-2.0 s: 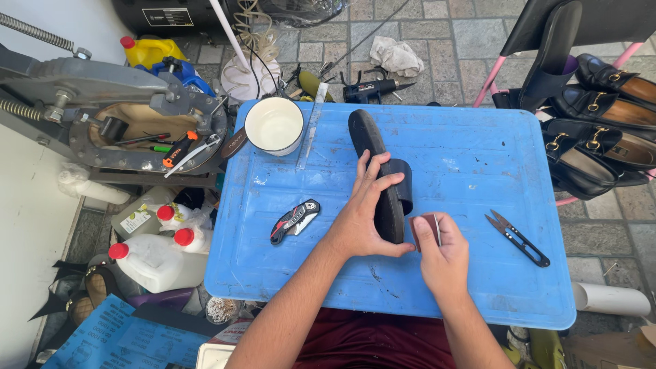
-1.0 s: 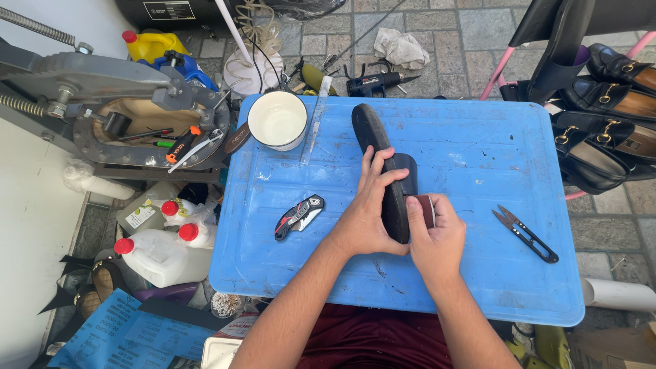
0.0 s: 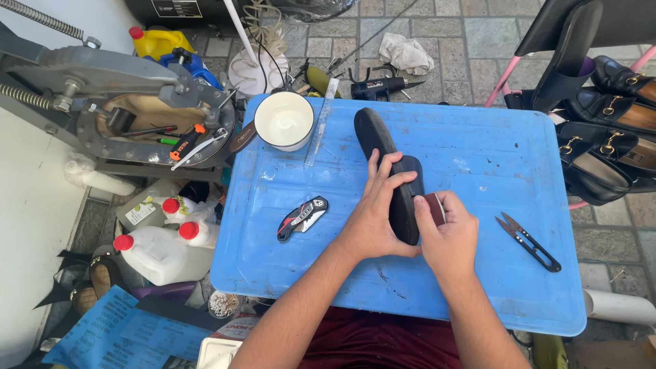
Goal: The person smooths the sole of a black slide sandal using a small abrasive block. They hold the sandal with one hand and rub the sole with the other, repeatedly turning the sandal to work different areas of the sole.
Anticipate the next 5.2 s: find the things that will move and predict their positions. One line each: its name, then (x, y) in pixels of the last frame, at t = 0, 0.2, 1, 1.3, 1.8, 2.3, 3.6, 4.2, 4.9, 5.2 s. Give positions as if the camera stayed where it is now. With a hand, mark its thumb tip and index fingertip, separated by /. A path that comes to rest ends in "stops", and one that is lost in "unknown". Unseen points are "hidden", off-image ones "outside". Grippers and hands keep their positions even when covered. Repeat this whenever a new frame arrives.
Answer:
small reddish-brown abrasive block: (433, 209) (436, 227) (434, 216) (433, 215) (435, 213) (437, 210) (438, 226) (441, 222) (439, 226) (440, 219)
right hand: (420, 199)/(423, 208) (423, 215)/(423, 221) (422, 206)/(429, 205) (422, 203)/(424, 199) (425, 204)/(427, 198) (427, 201)/(428, 190) (428, 216)/(427, 205) (429, 208)/(430, 201) (429, 216)/(431, 207) (429, 206)/(430, 201)

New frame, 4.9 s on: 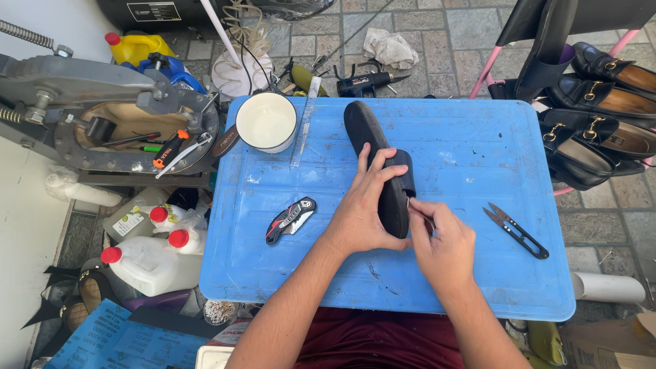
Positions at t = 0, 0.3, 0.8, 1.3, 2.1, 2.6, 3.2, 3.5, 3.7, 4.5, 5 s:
small reddish-brown abrasive block: (424, 220) (425, 213) (423, 208) (424, 208) (446, 237) (430, 224) (430, 225) (438, 226) (426, 226) (419, 229) (419, 226)
left hand: (410, 244)/(403, 168) (411, 244)/(405, 170) (410, 244)/(401, 168) (411, 245)/(401, 168) (407, 248)/(388, 164) (408, 254)/(393, 174) stops
right hand: (414, 211)/(416, 202) (414, 201)/(415, 196) (413, 198)/(413, 193) (412, 198)/(412, 195) (443, 231)/(444, 226) (418, 215)/(409, 214) (416, 218)/(412, 219) (420, 222)/(420, 207) (412, 224)/(399, 195) (406, 230)/(398, 198) (410, 222)/(398, 193)

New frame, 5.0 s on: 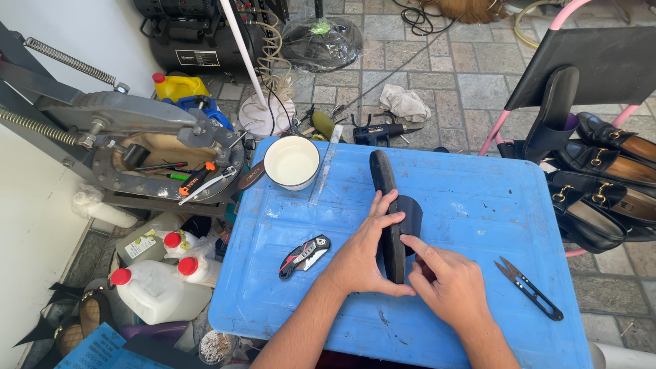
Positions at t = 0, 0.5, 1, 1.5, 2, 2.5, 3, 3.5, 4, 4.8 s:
black slide sandal: (394, 216) (393, 216) (395, 213) (397, 212) (397, 210) (400, 207) (406, 206) stops
small reddish-brown abrasive block: (426, 271) (429, 276) (432, 276) (456, 257) (462, 241) (444, 245) (435, 241) stops
left hand: (412, 296)/(403, 215) (415, 297)/(404, 213) (417, 291)/(403, 211) (410, 231)/(403, 208) (419, 257)/(408, 203) (413, 286)/(407, 195) (427, 285)/(411, 194) (422, 279)/(412, 195) (423, 275)/(413, 192) (417, 275)/(415, 197)
right hand: (417, 266)/(407, 237) (419, 271)/(408, 235) (422, 275)/(413, 239) (445, 249)/(449, 237) (451, 236)/(452, 228) (442, 244)/(436, 240) (427, 234)/(423, 236) (423, 225)/(419, 225) stops

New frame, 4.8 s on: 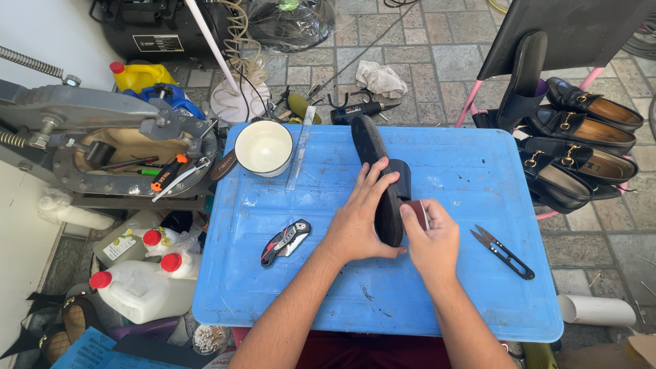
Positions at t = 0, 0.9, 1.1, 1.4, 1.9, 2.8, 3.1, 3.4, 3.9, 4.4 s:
small reddish-brown abrasive block: (415, 214) (410, 209) (410, 225) (408, 215) (420, 245) (408, 222) (408, 241) stops
left hand: (399, 254)/(394, 176) (401, 254)/(393, 175) (400, 253)/(392, 176) (397, 255)/(391, 178) (397, 259)/(380, 177) (390, 194)/(391, 181) (390, 191)/(395, 173) (390, 190)/(402, 172) stops
right hand: (406, 207)/(403, 208) (402, 201)/(399, 204) (402, 217)/(401, 216) (399, 206)/(397, 205) (418, 238)/(415, 239) (400, 215)/(397, 218) (397, 232)/(396, 235) (398, 226)/(398, 231) stops

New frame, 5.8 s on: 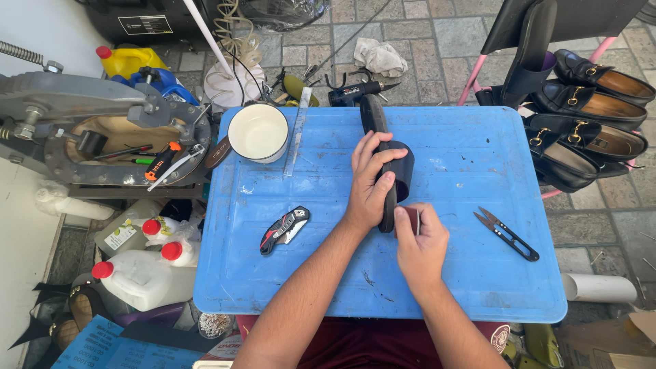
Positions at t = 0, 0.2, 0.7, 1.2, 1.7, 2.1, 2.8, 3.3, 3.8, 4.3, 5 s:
small reddish-brown abrasive block: (409, 220) (409, 201) (412, 214) (411, 222) (408, 241) (412, 204) (411, 214) (409, 207) (409, 210) (407, 220) (456, 171)
left hand: (392, 176)/(401, 155) (393, 176)/(403, 156) (394, 176)/(403, 154) (395, 176)/(404, 154) (394, 175)/(404, 153) (395, 175)/(404, 152) (391, 173)/(403, 154) (391, 172)/(403, 153) (392, 174)/(404, 154) (388, 170)/(402, 153) (392, 181)/(388, 140)
right hand: (399, 210)/(399, 216) (401, 193)/(400, 200) (400, 204)/(401, 210) (400, 209)/(402, 219) (398, 230)/(400, 238) (404, 194)/(403, 200) (403, 205)/(405, 207) (400, 196)/(401, 199) (401, 200)/(404, 201) (395, 210)/(398, 213) (457, 166)/(454, 168)

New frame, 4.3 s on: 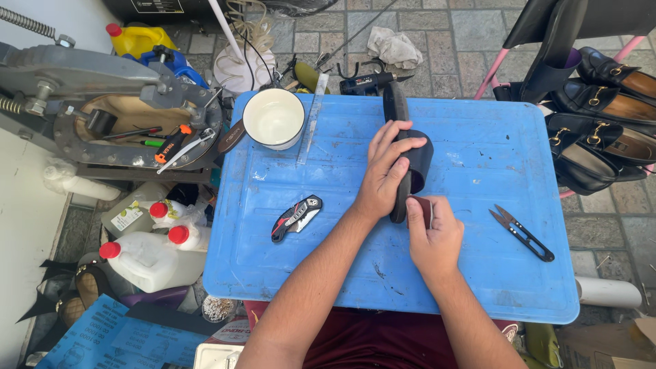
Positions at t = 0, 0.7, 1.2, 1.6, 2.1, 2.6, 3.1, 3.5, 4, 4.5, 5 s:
black slide sandal: (405, 153) (399, 149) (402, 134) (408, 142) (418, 128) stops
small reddish-brown abrasive block: (421, 212) (476, 164) (448, 170) (446, 169) (464, 161) (448, 163) (468, 162) (454, 175) stops
left hand: (405, 160)/(420, 143) (409, 172)/(407, 129) (414, 201)/(408, 133) (422, 216)/(421, 135) (454, 197)/(435, 120) (449, 201)/(432, 118) (448, 201)/(435, 121) (444, 195)/(431, 118) (438, 186)/(424, 120) (441, 183)/(426, 118) (444, 180)/(428, 116)
right hand: (410, 201)/(413, 204) (477, 158)/(474, 160) (447, 158)/(443, 165) (447, 166)/(441, 165) (462, 162)/(467, 153) (446, 177)/(452, 161) (466, 165)/(470, 159) (456, 171)/(452, 166) (451, 170)/(446, 171) (449, 166)/(442, 171) (440, 164)/(437, 170)

